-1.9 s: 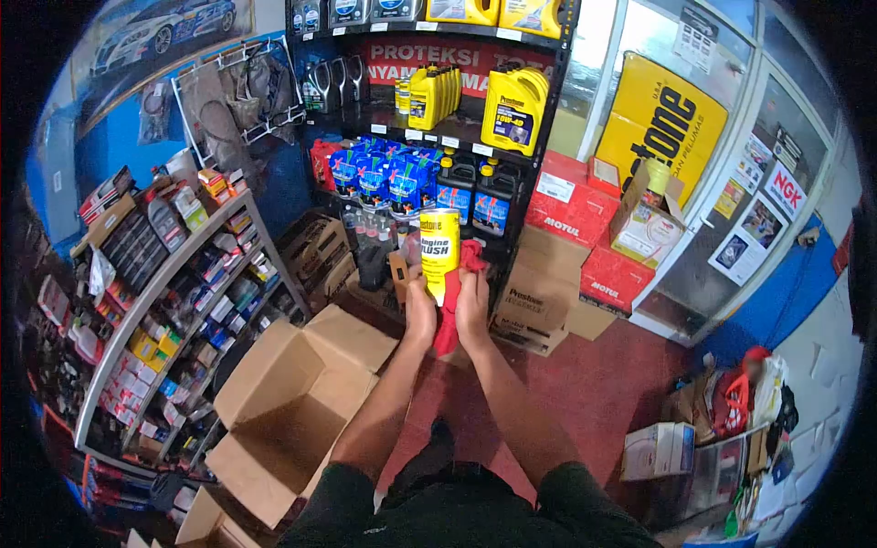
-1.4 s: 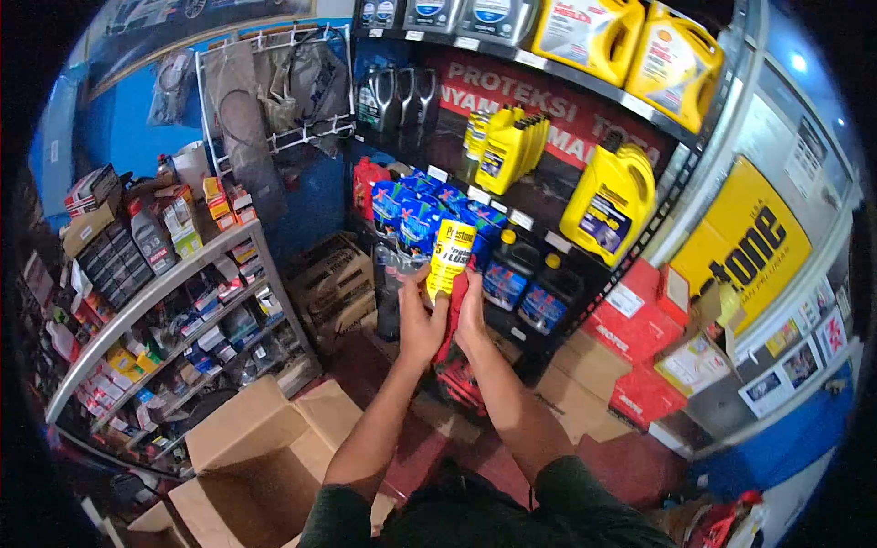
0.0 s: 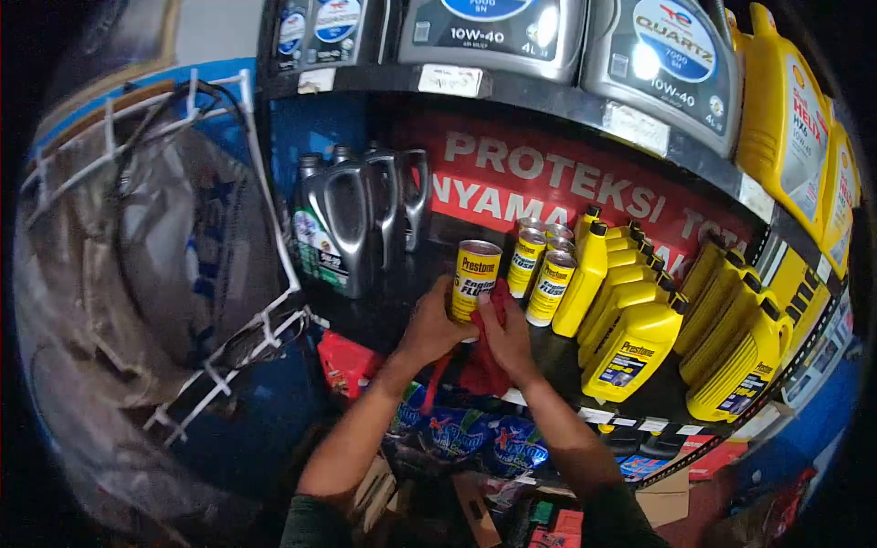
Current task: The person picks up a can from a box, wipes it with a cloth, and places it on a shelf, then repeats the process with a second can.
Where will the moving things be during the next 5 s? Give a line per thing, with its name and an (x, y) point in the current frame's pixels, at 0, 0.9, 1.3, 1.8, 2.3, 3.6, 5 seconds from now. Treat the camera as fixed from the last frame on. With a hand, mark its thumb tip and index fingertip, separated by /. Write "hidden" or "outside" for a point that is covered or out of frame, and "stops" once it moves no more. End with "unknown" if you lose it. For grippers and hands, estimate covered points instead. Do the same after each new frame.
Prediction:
yellow Prestone engine flush can: (474, 281) (504, 272) (513, 276) (513, 273) (522, 274) (552, 326) hidden
red cloth: (480, 359) (511, 329) (505, 324) (501, 331) (504, 329) outside hidden
left hand: (477, 327)/(460, 286) (500, 301)/(499, 262) (494, 304)/(494, 274) (497, 306)/(493, 288) (502, 305)/(506, 266) outside unknown
right hand: (486, 296)/(486, 292) (491, 331)/(522, 318) (487, 329)/(516, 306) (485, 330)/(509, 305) (488, 327)/(515, 300) outside unknown

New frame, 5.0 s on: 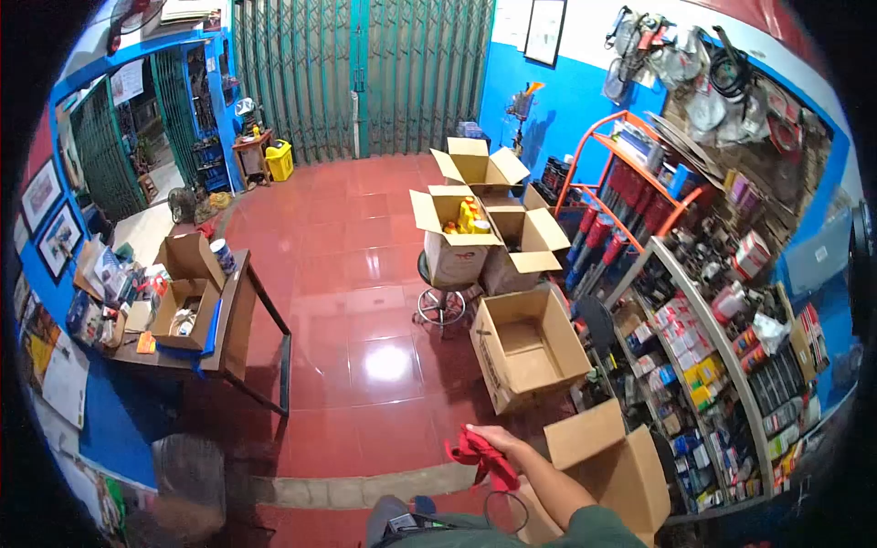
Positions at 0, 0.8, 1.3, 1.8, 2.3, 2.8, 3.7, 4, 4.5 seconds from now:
yellow Prestone engine flush can: hidden (478, 232) (478, 232) (481, 233) (470, 209) (465, 173) (464, 174) (465, 160) hidden
red cloth: (484, 458) (438, 399) (446, 306) (432, 271) (422, 226) (445, 170) (453, 168) (456, 147) (459, 136)
left hand: (353, 539)/(353, 546) (330, 270)/(326, 275) (461, 207)/(463, 203) (473, 226)/(485, 219) (466, 198)/(478, 194) (467, 160)/(469, 165) (444, 178)/(451, 166) (447, 164)/(455, 169) (452, 164)/(457, 156)
right hand: (462, 417)/(462, 430) (433, 374)/(435, 392) (470, 285)/(469, 297) (460, 267)/(455, 278) (443, 220)/(445, 233) (445, 163)/(463, 169) (455, 160)/(468, 168) (447, 143)/(466, 144) (439, 141)/(458, 134)

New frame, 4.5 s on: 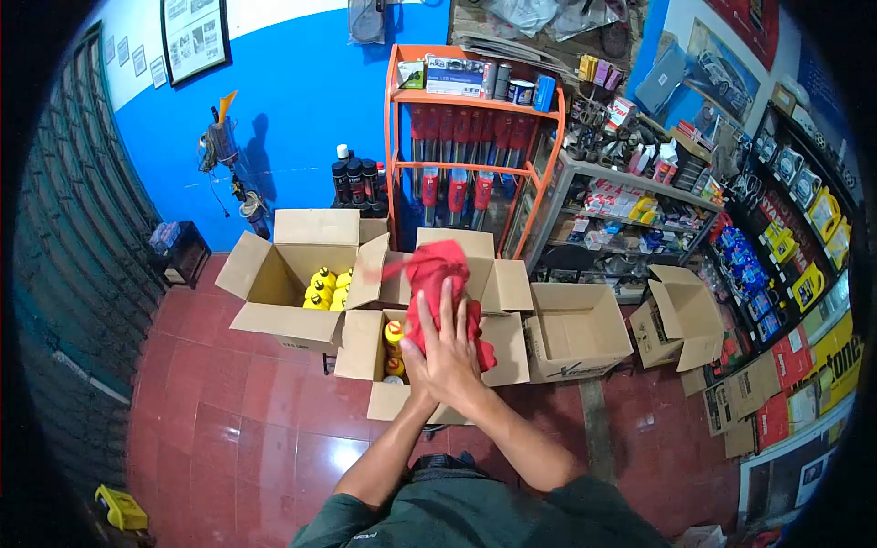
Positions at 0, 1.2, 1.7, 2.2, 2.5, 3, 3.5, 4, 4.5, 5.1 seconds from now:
yellow Prestone engine flush can: hidden (414, 318) (414, 301) (421, 278) (407, 295) (410, 297) (417, 286) (410, 284) (416, 286) (423, 314)
red cloth: (441, 290) (423, 375) (438, 349) (438, 329) (424, 264) (436, 286) (441, 296) (429, 282) (417, 368) (453, 296)
left hand: (455, 335)/(429, 315) (430, 281)/(419, 292) (396, 293)/(424, 292) (410, 285)/(426, 275) (402, 292)/(412, 279) (405, 300)/(412, 285) (404, 289)/(417, 276) (392, 288)/(418, 282) (406, 286)/(408, 278) (436, 334)/(425, 307)
right hand: (406, 337)/(425, 289) (432, 303)/(408, 306) (442, 297)/(438, 309) (431, 258)/(438, 249) (403, 291)/(416, 247) (405, 341)/(414, 290) (405, 316)/(431, 273) (411, 311)/(420, 273) (448, 313)/(425, 319) (455, 270)/(453, 272)

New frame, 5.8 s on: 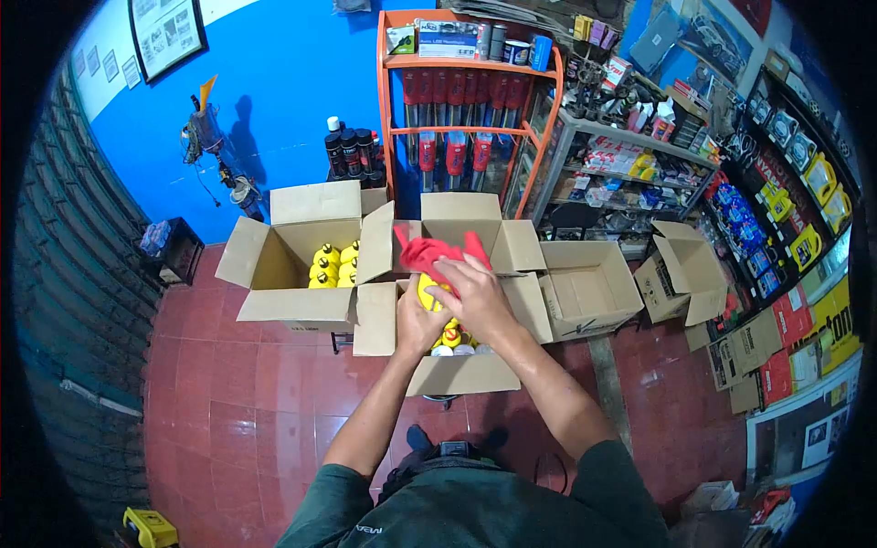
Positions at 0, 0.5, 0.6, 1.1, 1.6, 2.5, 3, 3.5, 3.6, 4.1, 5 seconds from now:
yellow Prestone engine flush can: (432, 289) (482, 287) (504, 288) (621, 292) (696, 284) (766, 289) (772, 266) (773, 237) (772, 231) (766, 198) (767, 197)
red cloth: (438, 256) (547, 292) (563, 325) (636, 366) (702, 329) (768, 309) (776, 281) (780, 253) (780, 249) (771, 211) (765, 200)
left hand: (453, 299)/(433, 276) (497, 277)/(490, 271) (502, 261)/(517, 274) (617, 252)/(641, 279) (701, 252)/(714, 275) (775, 293)/(771, 290) (775, 268)/(773, 263) (778, 241)/(775, 235) (777, 235)/(774, 229) (768, 201)/(767, 195) (765, 193)/(767, 191)
right hand: (433, 295)/(435, 269) (567, 254)/(561, 257) (578, 272)/(573, 280) (632, 328)/(620, 329) (701, 302)/(695, 298) (769, 294)/(766, 292) (776, 268)/(773, 266) (778, 243)/(777, 243) (778, 237)/(776, 237) (768, 201)/(770, 200) (765, 192)/(769, 193)

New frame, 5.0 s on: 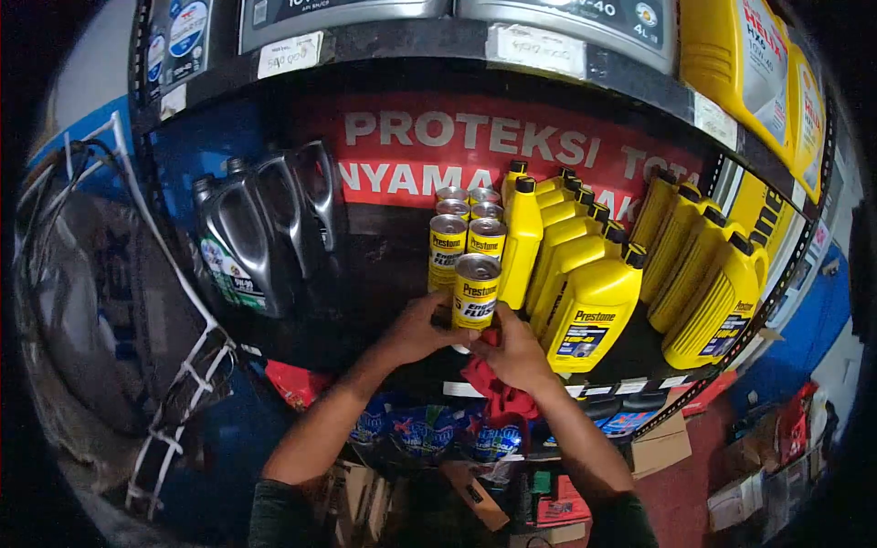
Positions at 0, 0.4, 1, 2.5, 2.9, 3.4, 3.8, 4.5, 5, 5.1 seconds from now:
yellow Prestone engine flush can: (476, 296) (486, 295) (509, 285) (512, 295) (512, 295) hidden hidden hidden hidden hidden
red cloth: (500, 385) (490, 388) (485, 377) (494, 394) (502, 401) (500, 491) hidden hidden hidden hidden
left hand: (473, 339)/(466, 300) (462, 339)/(457, 312) (485, 327)/(474, 314) (459, 361)/(441, 353) outside unknown
right hand: (469, 341)/(485, 310) (475, 343)/(499, 319) (487, 356)/(505, 327) (482, 396)/(504, 384) (495, 401)/(505, 388) (487, 504)/(487, 487) unknown

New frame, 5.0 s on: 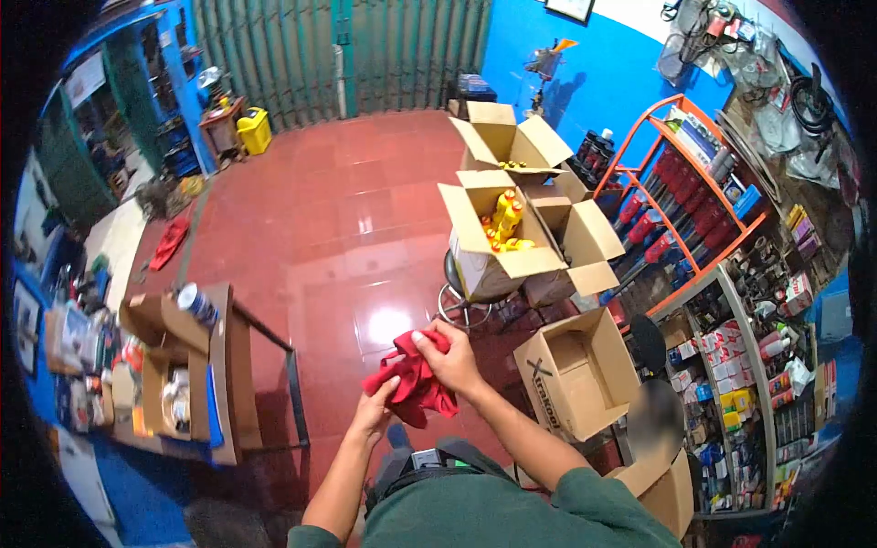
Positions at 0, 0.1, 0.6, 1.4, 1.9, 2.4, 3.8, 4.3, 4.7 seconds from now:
yellow Prestone engine flush can: hidden hidden (483, 183) hidden hidden (510, 159) (531, 151) (542, 127) (539, 117)
red cloth: (415, 377) (398, 334) (457, 208) (500, 235) (503, 237) (519, 226) (533, 163) (526, 124) (527, 117)
left hand: (398, 379)/(399, 365) (389, 334)/(392, 326) (454, 201)/(465, 214) (479, 223)/(480, 222) (474, 230)/(481, 228) (512, 156)/(516, 157) (505, 183)/(526, 172) (518, 167)/(532, 160) (513, 154)/(527, 139)
right hand: (416, 336)/(423, 343) (407, 312)/(415, 311) (453, 229)/(462, 191) (491, 236)/(505, 236) (488, 239)/(505, 237) (521, 220)/(532, 229) (528, 152)/(550, 169) (512, 120)/(537, 119) (522, 117)/(549, 112)

